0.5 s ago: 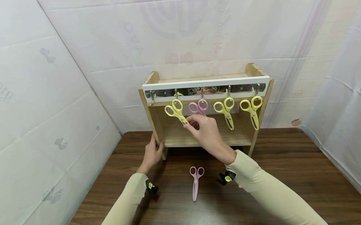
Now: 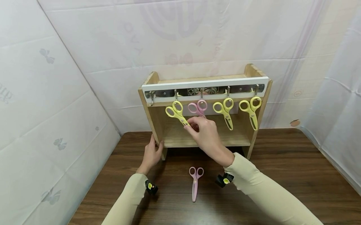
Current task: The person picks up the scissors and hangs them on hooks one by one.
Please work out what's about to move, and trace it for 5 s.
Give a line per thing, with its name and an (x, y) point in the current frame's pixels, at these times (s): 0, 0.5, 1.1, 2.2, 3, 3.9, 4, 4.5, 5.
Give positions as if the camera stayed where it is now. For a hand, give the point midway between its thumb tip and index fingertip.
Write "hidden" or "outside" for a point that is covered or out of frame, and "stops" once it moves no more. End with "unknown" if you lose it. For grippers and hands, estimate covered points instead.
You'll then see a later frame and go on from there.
right hand: (180, 126) (179, 127) (176, 126) (176, 126) (182, 156) (187, 184) (187, 185) (187, 186) (195, 184)

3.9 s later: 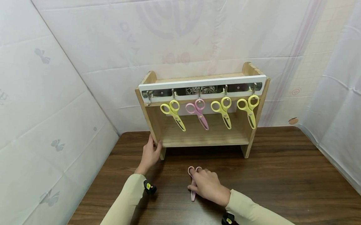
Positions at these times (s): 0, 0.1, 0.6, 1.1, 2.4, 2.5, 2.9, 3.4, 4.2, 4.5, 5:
pink scissors: (193, 181) (194, 181) (193, 180) (191, 181) (192, 179) (191, 177) (183, 160) (162, 135) (154, 117) stops
right hand: (186, 184) (185, 185) (185, 186) (194, 183) (197, 182) (196, 179) (189, 162) (167, 140) (155, 128) stops

